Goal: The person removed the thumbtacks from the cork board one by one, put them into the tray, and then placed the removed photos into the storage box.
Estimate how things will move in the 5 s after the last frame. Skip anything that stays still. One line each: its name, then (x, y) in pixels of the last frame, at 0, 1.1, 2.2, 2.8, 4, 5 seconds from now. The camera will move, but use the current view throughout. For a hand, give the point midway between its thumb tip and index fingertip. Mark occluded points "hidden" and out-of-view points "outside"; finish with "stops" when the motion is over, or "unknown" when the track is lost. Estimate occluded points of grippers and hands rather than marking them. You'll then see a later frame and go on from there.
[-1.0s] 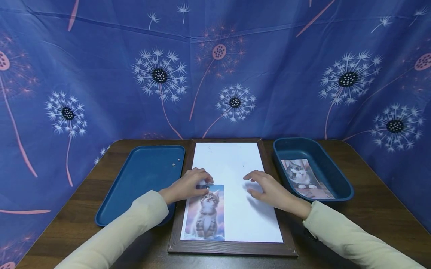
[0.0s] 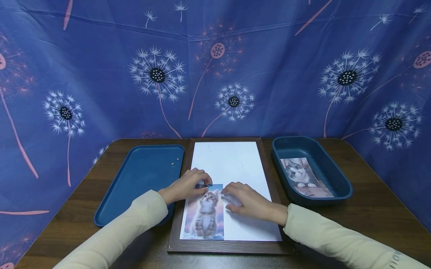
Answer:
small metal thumbtack: (207, 187) (207, 186) (206, 186) (208, 184) (186, 168) (177, 169)
left hand: (214, 189) (213, 189) (213, 190) (212, 187) (190, 170) (181, 170)
right hand: (228, 203) (220, 214) stops

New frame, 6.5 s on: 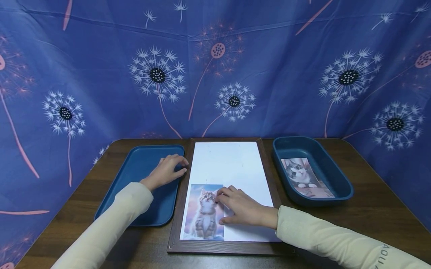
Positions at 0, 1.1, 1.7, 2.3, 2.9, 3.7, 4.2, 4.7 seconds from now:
left hand: (190, 169) (205, 187) (208, 191) stops
right hand: (220, 214) (220, 214) (220, 214) (220, 214) (225, 207) (245, 189) (262, 177) (280, 169)

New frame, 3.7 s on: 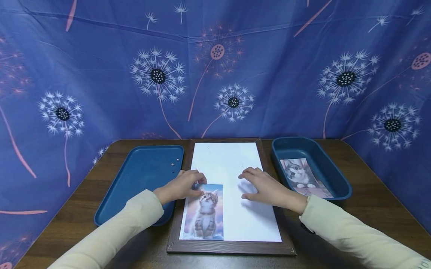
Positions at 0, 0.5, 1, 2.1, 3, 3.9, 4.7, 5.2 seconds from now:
tabby kitten photo with pastel sky: (203, 212) (203, 212) (203, 212) (203, 210) (204, 208) (206, 199) (211, 190) (217, 183)
left hand: (208, 191) (208, 191) (209, 191) (209, 189) (207, 183) (206, 174) (211, 166) (217, 160)
right hand: (244, 189) (261, 177) (279, 169) (314, 160) (337, 157) stops

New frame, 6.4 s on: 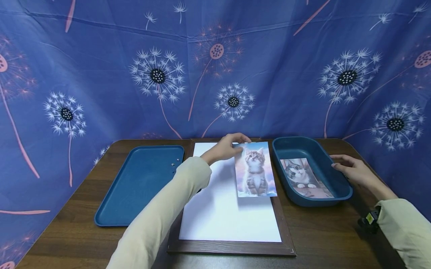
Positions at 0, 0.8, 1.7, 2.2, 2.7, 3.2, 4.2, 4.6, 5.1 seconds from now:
tabby kitten photo with pastel sky: (255, 169) (283, 164) (296, 166) (296, 172) (297, 173) (295, 174) (298, 176) (302, 177) (302, 177)
left hand: (251, 146) (274, 140) (287, 143) (289, 150) (292, 154) (292, 156) (293, 159) (296, 163) (291, 162)

